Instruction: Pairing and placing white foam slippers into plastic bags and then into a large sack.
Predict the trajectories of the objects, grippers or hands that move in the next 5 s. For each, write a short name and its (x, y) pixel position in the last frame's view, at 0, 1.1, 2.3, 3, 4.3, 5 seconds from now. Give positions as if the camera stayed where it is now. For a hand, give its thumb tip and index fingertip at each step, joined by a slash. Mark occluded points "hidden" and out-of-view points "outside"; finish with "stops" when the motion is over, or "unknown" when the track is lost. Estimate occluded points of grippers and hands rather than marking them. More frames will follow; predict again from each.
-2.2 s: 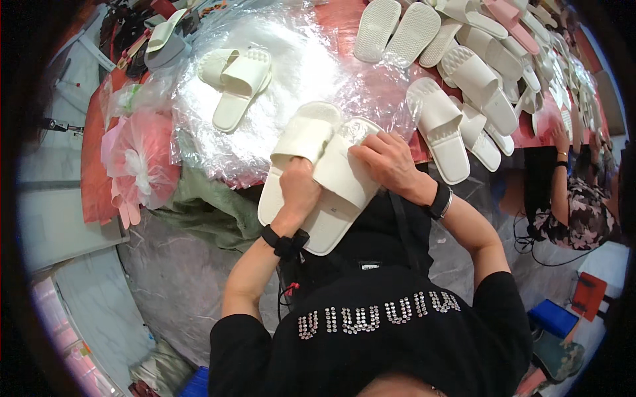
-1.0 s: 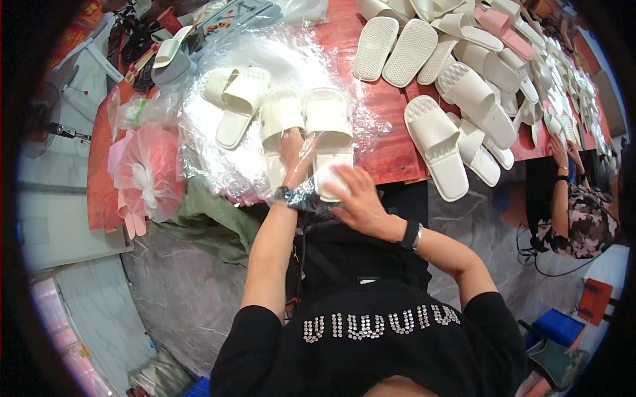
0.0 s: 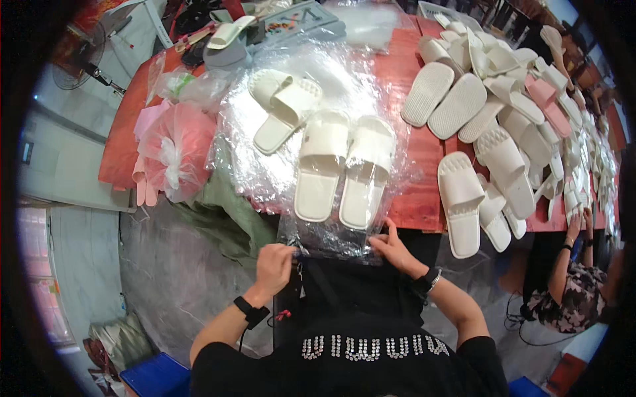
white foam slipper: (321, 164) (331, 177) (343, 198) (200, 278) hidden hidden
white foam slipper: (367, 171) (378, 186) (401, 215) (230, 272) hidden hidden
clear plastic bag: (343, 181) (354, 183) (375, 208) (221, 277) hidden hidden
clear plastic bag: hidden hidden hidden (323, 174) (333, 177) (338, 150)
left hand: (288, 257)/(291, 244) (307, 202)/(302, 206) (331, 251)/(341, 232) (202, 302)/(208, 293) (318, 205)/(325, 198) (314, 132)/(319, 132)
right hand: (374, 239)/(383, 221) (388, 219)/(391, 223) (388, 271)/(383, 251) (270, 298)/(270, 299) (371, 190)/(374, 181) (400, 189)/(396, 186)

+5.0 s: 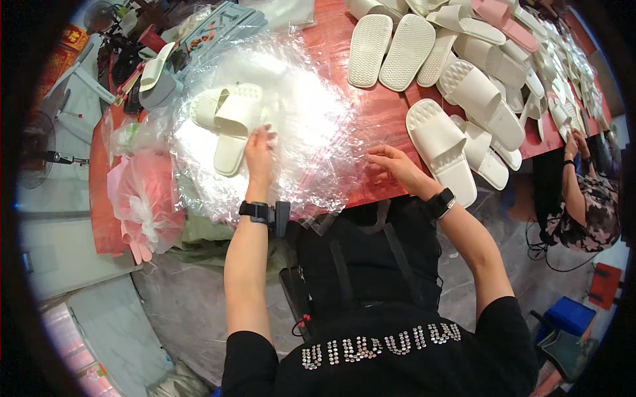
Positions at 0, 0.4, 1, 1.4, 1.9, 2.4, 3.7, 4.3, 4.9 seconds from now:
clear plastic bag: (293, 139) (213, 114) (416, 139) (369, 179) (369, 202) (364, 191) (350, 175) (325, 166) (340, 153)
white foam slipper: (440, 149) (440, 149) (440, 149) (440, 149) (440, 149) (440, 149) (440, 149) (421, 140) (421, 128)
white foam slipper: (482, 101) (482, 101) (482, 101) (482, 101) (482, 101) (482, 101) (482, 101) (482, 101) (460, 89)
left hand: (261, 131)/(268, 129) (181, 117)/(190, 107) (358, 179)/(364, 175) (366, 192)/(378, 192) (342, 216)/(350, 199) (325, 208)/(324, 197) (360, 171)/(357, 143) (455, 150)/(435, 124) (445, 96)/(433, 110)
right hand: (370, 157)/(366, 155) (369, 160)/(364, 159) (389, 164)/(379, 104) (359, 177)/(357, 151) (356, 177)/(343, 158) (334, 210)/(332, 202) (376, 177)/(368, 162) (341, 202)/(333, 185) (363, 201)/(350, 189)

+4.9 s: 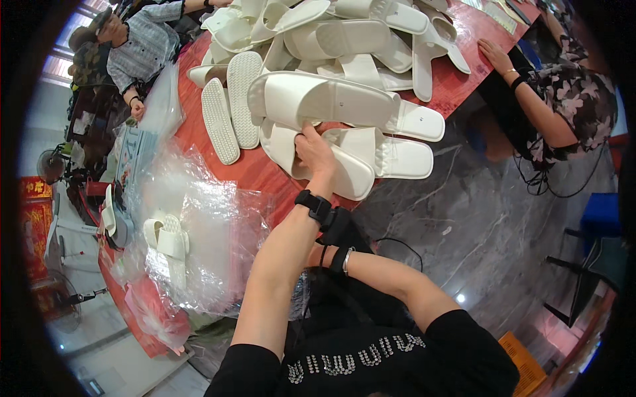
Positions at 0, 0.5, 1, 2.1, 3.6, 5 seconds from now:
clear plastic bag: (243, 233) (244, 230) (277, 274) (282, 293) (206, 256) (241, 248)
white foam slipper: (313, 159) (292, 185) (194, 246) (216, 220) (224, 276) (225, 242)
white foam slipper: (320, 99) (275, 136) (210, 268) (250, 214) (254, 306) (250, 219)
left hand: (308, 118)/(315, 132) (252, 156)/(261, 143) (176, 261)/(189, 250) (233, 216)/(229, 215) (237, 305)/(233, 288) (248, 238)/(229, 231)
right hand: (281, 263)/(271, 253) (278, 259)/(273, 251) (268, 243)/(270, 232) (279, 264)/(277, 257) (250, 279)/(208, 277) (311, 280)/(284, 278)

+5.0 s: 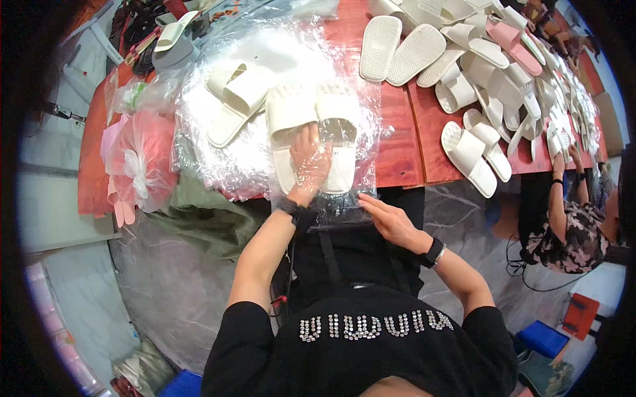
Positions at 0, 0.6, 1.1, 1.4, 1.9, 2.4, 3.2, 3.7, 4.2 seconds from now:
clear plastic bag: (326, 149) (327, 153) (325, 153) (326, 144) (335, 159) (342, 175) (218, 266) (199, 212) hidden
white foam slipper: (292, 137) (297, 135) (300, 138) (302, 144) (310, 161) (318, 178) (201, 270) (197, 212) hidden
white foam slipper: (338, 134) (341, 136) (342, 138) (345, 141) (354, 157) (360, 176) (225, 263) (205, 209) hidden
left hand: (331, 147)/(317, 128) (320, 203)/(324, 186) (269, 214)/(278, 191) (293, 198)/(296, 194) (295, 198)/(299, 189) (310, 199)/(287, 188) (209, 288)/(211, 275) (185, 216)/(188, 213) (187, 222)/(186, 227)
right hand: (376, 218)/(360, 200) (391, 223)/(383, 210) (372, 207)/(355, 196) (376, 186)/(370, 186) (378, 187)/(380, 183) (376, 205)/(375, 199) (296, 270)/(295, 268) (321, 243)/(320, 241) (320, 236)/(321, 235)

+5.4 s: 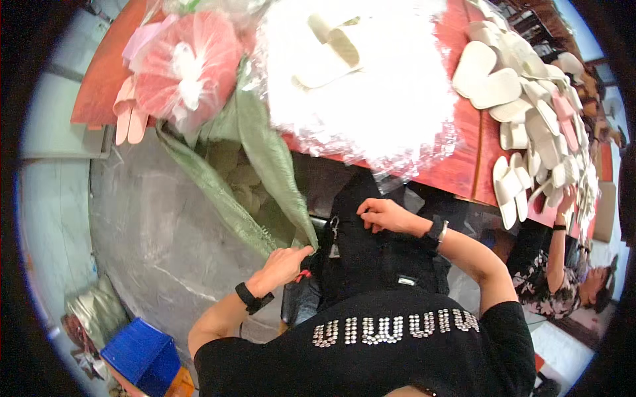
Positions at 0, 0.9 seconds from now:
large green woven sack: (243, 179) (258, 172)
left hand: (300, 258)/(309, 248) (255, 219)/(234, 206)
right hand: (364, 217)/(362, 216) (354, 191)/(345, 171)

